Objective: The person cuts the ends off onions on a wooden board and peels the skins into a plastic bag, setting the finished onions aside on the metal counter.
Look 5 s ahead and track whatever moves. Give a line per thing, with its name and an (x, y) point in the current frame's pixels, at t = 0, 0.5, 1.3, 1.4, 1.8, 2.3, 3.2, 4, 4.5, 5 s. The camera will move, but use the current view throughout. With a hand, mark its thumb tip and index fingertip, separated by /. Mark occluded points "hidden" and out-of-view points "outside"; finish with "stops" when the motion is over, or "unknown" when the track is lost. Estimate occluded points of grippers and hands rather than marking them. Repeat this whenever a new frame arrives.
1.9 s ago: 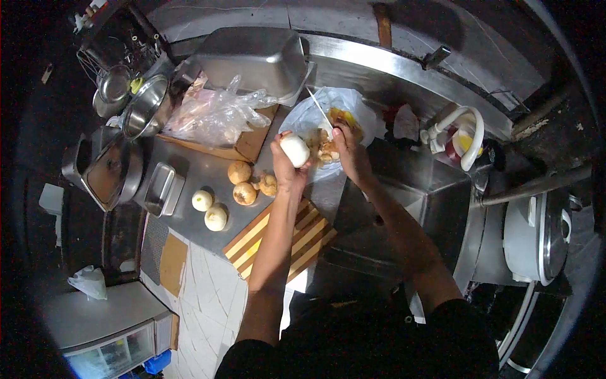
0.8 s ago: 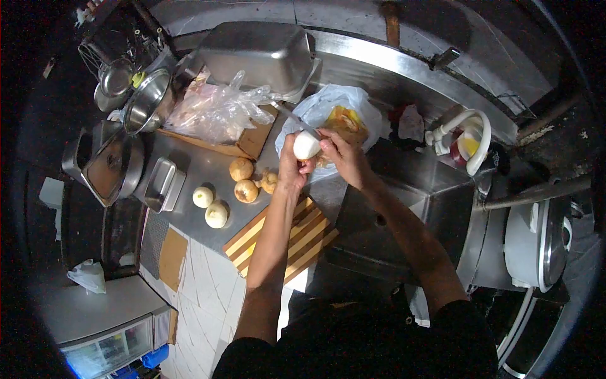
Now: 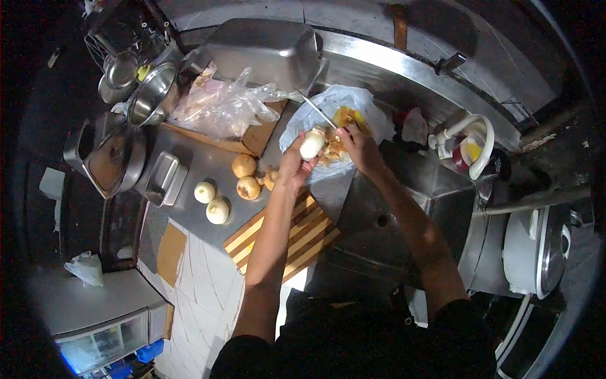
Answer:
white-handled kitchen knife: (329, 120) (309, 130) (325, 110) (325, 109) (343, 97) (336, 105) (377, 125) (370, 127) (383, 142) (355, 194)
onion: (312, 144) (310, 145) (311, 156) (312, 155) (321, 164) (229, 175) (219, 176) stops
onion: (244, 166) (244, 166) (244, 166) (244, 166) (244, 166) (244, 166) (244, 166) (244, 166) (239, 168) (245, 183)
left hand: (303, 130)/(314, 132) (301, 126)/(307, 130) (297, 136)/(314, 136) (299, 136)/(313, 135) (327, 177)/(315, 129) (236, 173)/(221, 167) (294, 222)/(295, 216) (307, 130)/(304, 125) (263, 161)/(244, 155) (257, 185)/(232, 176)
right hand: (342, 127)/(344, 123) (328, 143)/(323, 132) (340, 124)/(337, 112) (340, 124)/(338, 111) (355, 111)/(352, 98) (348, 121)/(355, 100) (383, 139)/(385, 133) (372, 137)/(374, 134) (382, 157)/(386, 155) (358, 213)/(358, 206)

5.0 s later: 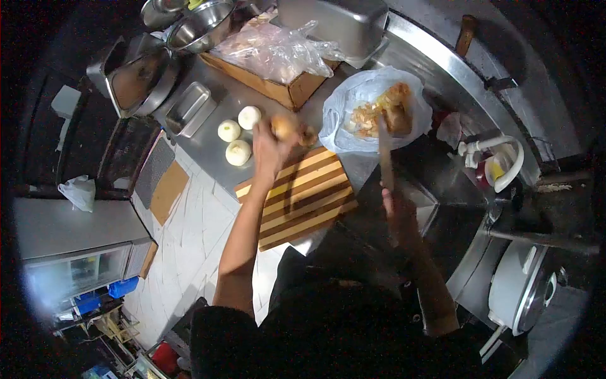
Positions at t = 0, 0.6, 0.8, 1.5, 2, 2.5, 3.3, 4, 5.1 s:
white-handled kitchen knife: (386, 171) (321, 201) (319, 199) (306, 195) (307, 196) (321, 201) (304, 191) (310, 205) (335, 189)
onion: (283, 127) (292, 201) (291, 201) (291, 203) (286, 207) (290, 200) (292, 202) (293, 202) (287, 205)
onion end slice: hidden hidden hidden hidden hidden (317, 187) (317, 187) (317, 187) (305, 197)
left hand: (295, 132)/(271, 117) (292, 197)/(285, 189) (295, 198)/(284, 190) (299, 201)/(283, 192) (291, 213)/(284, 196) (287, 189)/(279, 185) (295, 197)/(285, 190) (289, 195)/(286, 188) (297, 208)/(281, 192)
right hand: (386, 189)/(385, 183) (317, 224)/(322, 219) (314, 220)/(319, 216) (309, 233)/(316, 223) (312, 219)/(319, 207) (319, 217)/(327, 202) (307, 219)/(314, 209) (314, 220)/(322, 200) (301, 201)/(303, 188)

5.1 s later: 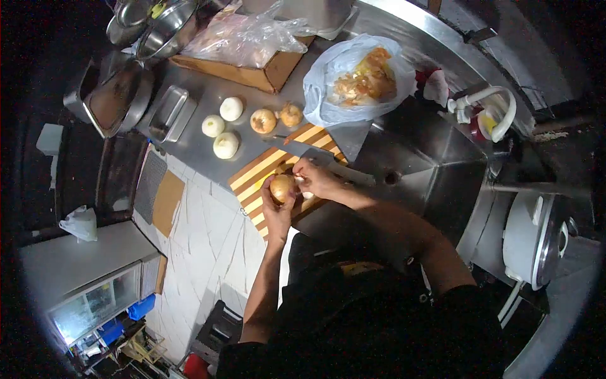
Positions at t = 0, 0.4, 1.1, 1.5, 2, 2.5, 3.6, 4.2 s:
white-handled kitchen knife: (321, 158) (321, 158) (321, 158) (306, 152) (367, 121) (370, 84) (386, 65) (385, 54)
onion: (282, 188) (306, 142) (286, 124) (265, 136) (280, 122) (338, 94) stops
onion end slice: (300, 177) (326, 142) hidden hidden hidden hidden hidden hidden
left hand: (293, 189)/(274, 175) (301, 136)/(310, 133) (263, 112)/(281, 107) (241, 129)/(259, 116) (258, 108)/(278, 105) (329, 77)/(339, 79) (333, 72)/(337, 78) (343, 74)/(337, 74)
right hand: (297, 182)/(296, 169) (332, 141)/(326, 133) (380, 68)/(383, 55) (329, 157)/(326, 139) (361, 148)/(363, 148) (349, 122)/(364, 78) (374, 72)/(365, 77) (361, 80)/(365, 74)

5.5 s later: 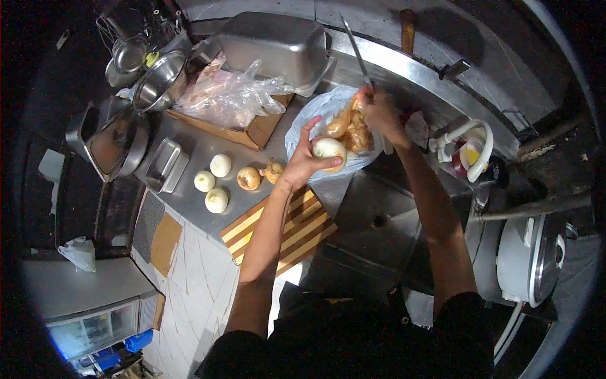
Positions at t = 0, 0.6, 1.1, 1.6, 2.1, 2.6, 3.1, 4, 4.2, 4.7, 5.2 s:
white-handled kitchen knife: (366, 80) (365, 104) (370, 145) (346, 173) (322, 224) (298, 236) (295, 233) (290, 235) (288, 230) (301, 222) (292, 231)
onion: (329, 154) (284, 155) (219, 187) (223, 183) stops
onion: (248, 178) (248, 178) (248, 178) (249, 179) (280, 228) (279, 232) (278, 233) (279, 233) (279, 231) (266, 233) (280, 236)
left hand: (340, 159)/(324, 119) (262, 142)/(289, 136) (229, 186)/(211, 174) (254, 184)/(242, 164) (293, 235)/(271, 215) (289, 233)/(271, 219) (285, 232)/(267, 221) (293, 237)/(271, 224) (288, 230)/(270, 221) (270, 232)/(261, 225) (280, 230)/(272, 226)
right hand: (361, 88)/(361, 89) (363, 115)/(365, 108) (374, 159)/(377, 151) (353, 195)/(352, 191) (330, 239)/(331, 233) (307, 249)/(308, 240) (300, 247)/(305, 240) (300, 256)/(305, 244) (295, 245)/(297, 234) (310, 240)/(313, 225) (296, 248)/(301, 235)

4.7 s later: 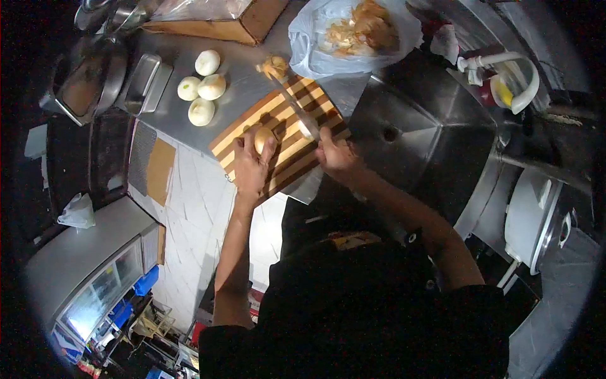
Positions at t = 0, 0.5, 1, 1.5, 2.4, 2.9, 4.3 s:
white-handled kitchen knife: (309, 124) (298, 136) (295, 138) (294, 140) (301, 101) stops
onion: (264, 140) (281, 143) (281, 142) (280, 142) (270, 151) (300, 66) (294, 25)
onion end slice: (307, 128) (307, 128) (307, 128) (307, 128) (294, 137) (333, 60) hidden
left hand: (270, 138)/(258, 130) (281, 135)/(272, 131) (284, 137)/(273, 130) (284, 136)/(271, 133) (278, 152)/(262, 141) (284, 56)/(294, 49) (274, 13)/(296, 7)
right hand: (318, 148)/(323, 129) (301, 158)/(309, 141) (303, 173)/(309, 159) (301, 168)/(307, 153) (293, 154)/(286, 133) (324, 56)/(329, 54) (373, 14)/(378, 6)

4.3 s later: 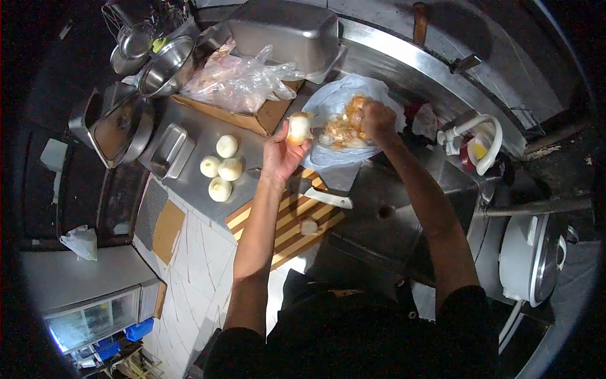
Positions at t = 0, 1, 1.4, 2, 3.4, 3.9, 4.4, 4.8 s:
white-handled kitchen knife: (303, 189) (303, 189) (300, 185) (365, 132) (353, 93) (362, 85) (373, 101) (361, 111)
onion: (298, 129) (269, 138) (278, 140) (320, 126) (329, 136) (334, 138) (336, 146) (328, 135)
onion end slice: (309, 226) (332, 147) hidden hidden hidden hidden hidden hidden
left hand: (284, 119)/(300, 113) (258, 124)/(275, 124) (265, 123)/(283, 126) (306, 103)/(324, 114) (314, 124)/(331, 115) (332, 140)/(338, 114) (339, 155)/(330, 126) (324, 128)/(325, 120)
right hand: (360, 110)/(364, 102) (330, 154)/(332, 137) (313, 201)/(310, 184) (350, 133)/(364, 102) (362, 108)/(359, 104) (370, 99)/(368, 90) (376, 99)/(374, 92) (361, 115)/(359, 104)

